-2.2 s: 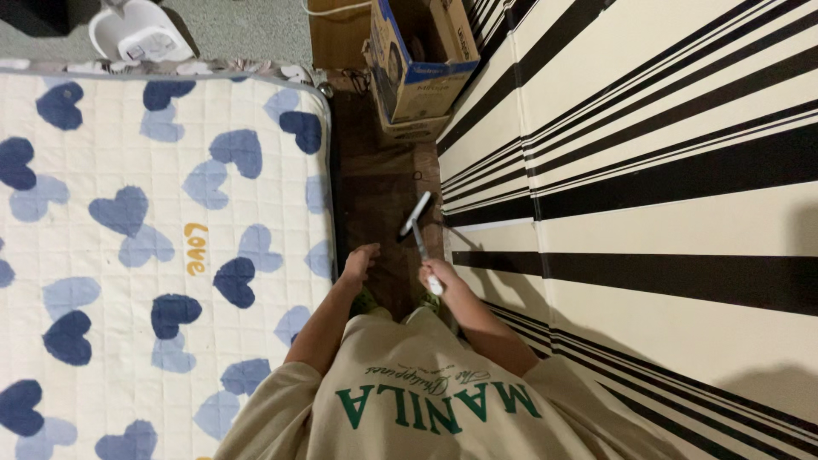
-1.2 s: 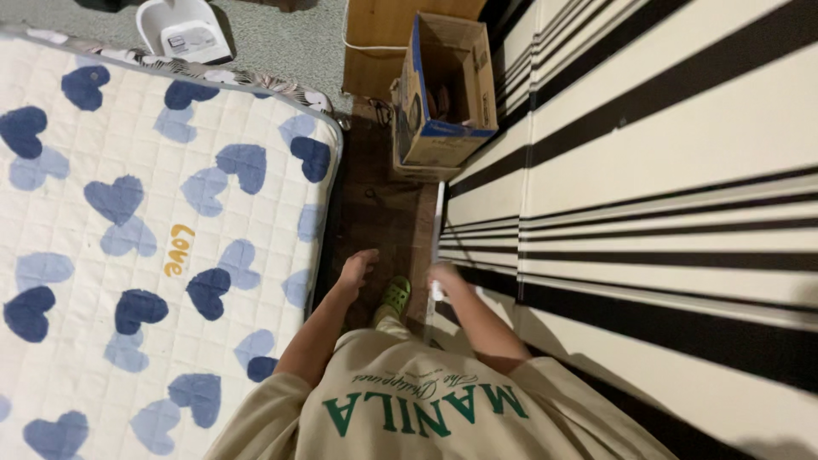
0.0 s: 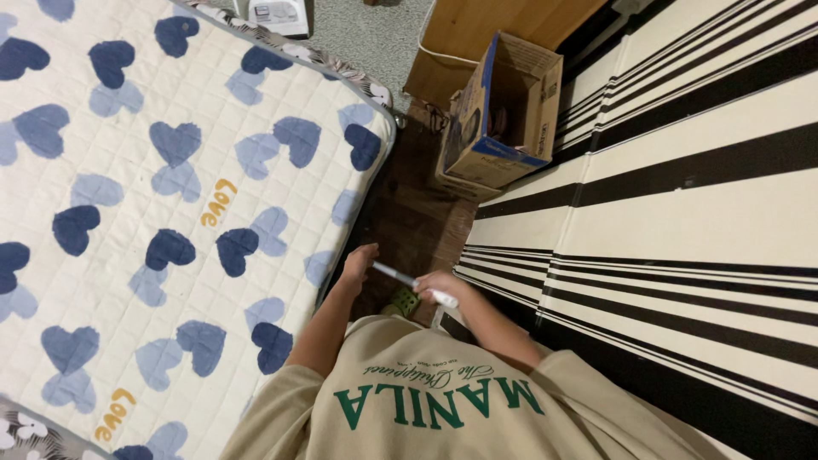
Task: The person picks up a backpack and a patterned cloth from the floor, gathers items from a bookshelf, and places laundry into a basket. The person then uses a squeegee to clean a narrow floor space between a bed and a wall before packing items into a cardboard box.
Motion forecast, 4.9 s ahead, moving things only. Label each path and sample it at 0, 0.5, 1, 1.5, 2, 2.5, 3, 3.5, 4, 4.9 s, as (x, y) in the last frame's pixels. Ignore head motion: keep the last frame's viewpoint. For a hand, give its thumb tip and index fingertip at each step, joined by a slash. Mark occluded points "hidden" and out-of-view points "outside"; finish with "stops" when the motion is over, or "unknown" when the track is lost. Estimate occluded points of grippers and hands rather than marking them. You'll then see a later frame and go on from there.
gray long-handled squeegee broom: (397, 275) (421, 226) (440, 207) (457, 245) (436, 231) (414, 192) (412, 170) (381, 165) (349, 185) (360, 199)
left hand: (373, 247)/(375, 246) (384, 235)/(387, 234) (403, 225)/(404, 224) (433, 181)/(438, 186) (412, 181)/(414, 187) (400, 184)/(405, 188) (423, 164)/(428, 155) (384, 120)/(379, 124) (346, 156)/(332, 164) (463, 120)/(463, 127)
right hand: (410, 290)/(405, 287) (432, 249)/(433, 251) (449, 232)/(449, 226) (477, 258)/(476, 266) (416, 232)/(417, 243) (417, 175)/(420, 179) (443, 157)/(429, 166) (408, 151)/(406, 140) (343, 172)/(338, 154) (521, 111)/(499, 130)

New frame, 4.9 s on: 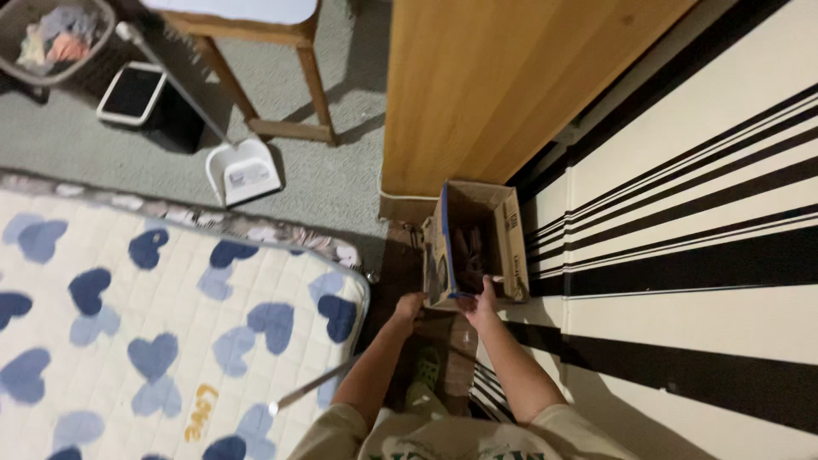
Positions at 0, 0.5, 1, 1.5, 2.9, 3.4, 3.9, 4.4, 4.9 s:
open cardboard box with blue trim: (476, 247) (478, 249) (484, 268) (481, 317) outside outside outside outside outside
left hand: (428, 291)/(431, 293) (453, 295)/(455, 298) (461, 307)/(456, 301) (457, 341)/(445, 321) outside outside outside outside outside
right hand: (485, 269)/(469, 286) (481, 288)/(471, 286) (477, 318)/(469, 307) (477, 387)/(477, 377) outside outside outside outside outside

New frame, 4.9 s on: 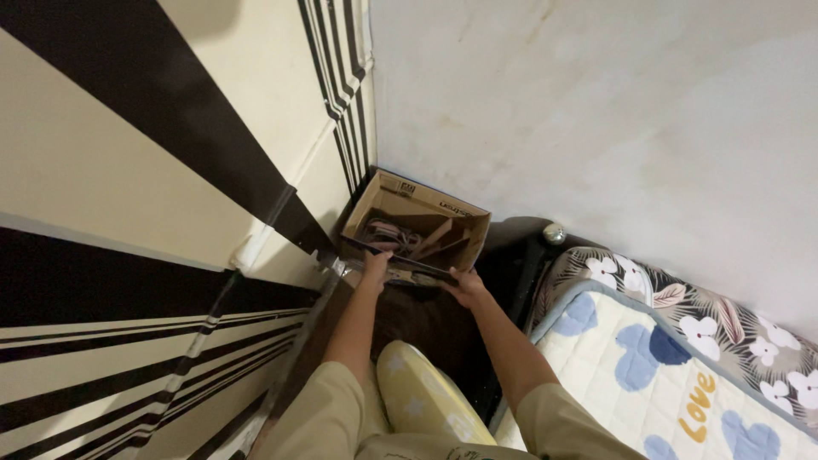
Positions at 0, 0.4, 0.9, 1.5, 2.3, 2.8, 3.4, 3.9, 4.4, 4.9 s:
left hand: (395, 247)/(392, 238) (386, 266)/(374, 260) (230, 440)/(251, 424) outside outside outside outside outside outside outside
right hand: (450, 267)/(457, 256) (429, 279)/(436, 283) (286, 392)/(301, 392) outside outside outside outside outside outside outside

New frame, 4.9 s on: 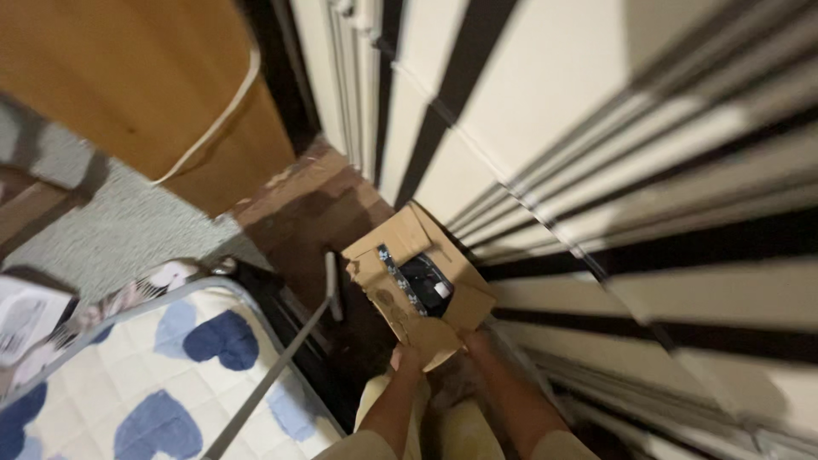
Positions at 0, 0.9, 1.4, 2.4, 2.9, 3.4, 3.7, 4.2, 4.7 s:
brown cardboard box with taped flaps: (419, 284) (504, 389) (519, 404) outside outside stops
left hand: (418, 338)/(402, 334) (482, 447)/(472, 426) outside/(490, 440) outside outside outside outside outside outside
right hand: (455, 320)/(454, 326) outside outside outside outside outside outside outside outside

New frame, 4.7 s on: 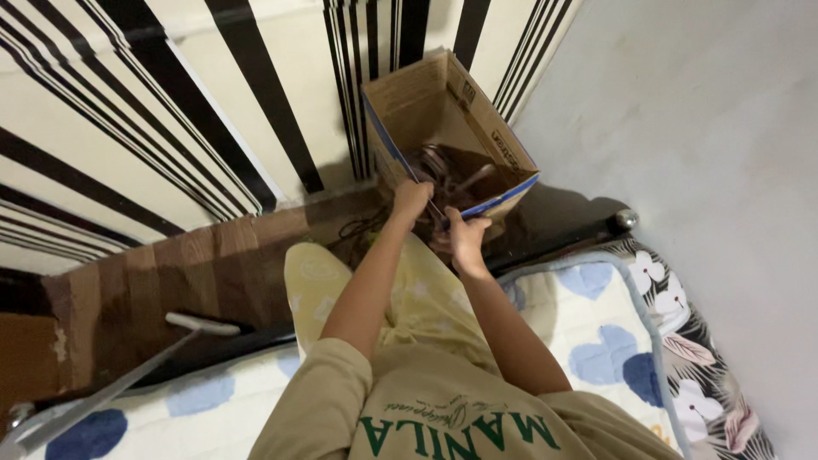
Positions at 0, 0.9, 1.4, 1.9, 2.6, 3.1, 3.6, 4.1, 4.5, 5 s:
open cardboard box with blue trim: (447, 143) (547, 140) (547, 147) (472, 132) (435, 209) (432, 198) (433, 194) (433, 193) (433, 193) (442, 194)
brown cardboard box with taped flaps: (427, 201) (427, 201) (427, 201) (427, 201) (427, 201) (427, 201) (515, 188) (515, 184) (515, 170) (516, 174)
left hand: (430, 190)/(424, 197) (506, 178)/(512, 160) (446, 174)/(446, 172) (459, 165)/(441, 168) (418, 228)/(410, 227) (434, 221)/(417, 216) (488, 217)/(488, 204) (502, 226)/(498, 215) (504, 218)/(499, 188) (488, 205)/(473, 184)
right hand: (451, 210)/(467, 220) (563, 193)/(557, 194) (556, 193)/(544, 197) (476, 203)/(471, 206) (446, 235)/(438, 235) (463, 234)/(460, 242) (500, 206)/(505, 209) (498, 192)/(496, 194) (506, 196)/(504, 197) (508, 207)/(508, 210)

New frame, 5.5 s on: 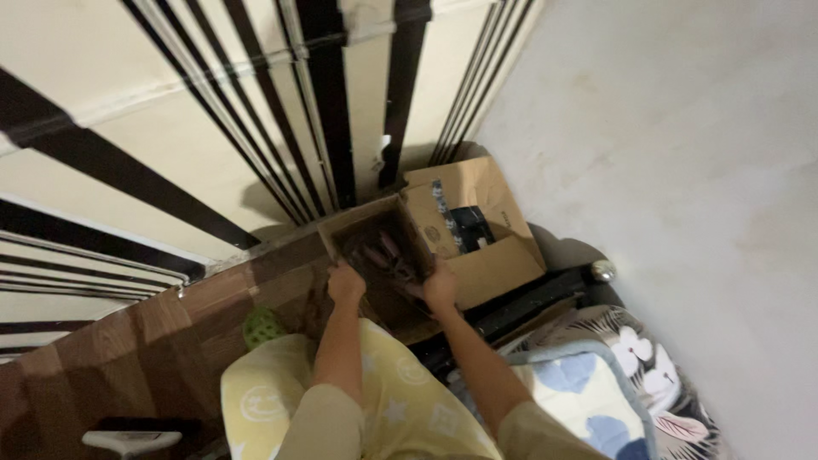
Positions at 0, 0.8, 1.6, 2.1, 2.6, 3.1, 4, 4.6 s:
open cardboard box with blue trim: (381, 262) (386, 258) (400, 250) (400, 250) (400, 250) (384, 246) (376, 222) (336, 214)
brown cardboard box with taped flaps: (470, 229) (470, 229) (484, 222) (473, 214) (464, 208) (461, 201) stops
left hand: (356, 275)/(336, 249) (339, 253)/(335, 254) (428, 181)/(433, 158) (413, 179)/(411, 179) (413, 182)/(406, 174) (346, 199)/(352, 189) (335, 199)/(338, 164) (221, 202)/(217, 181)
right hand: (434, 270)/(437, 249) (416, 267)/(420, 263) (482, 290)/(502, 298) (473, 291)/(497, 281) (477, 281)/(479, 285) (421, 311)/(431, 307) (400, 261)/(434, 284) (292, 171)/(310, 166)

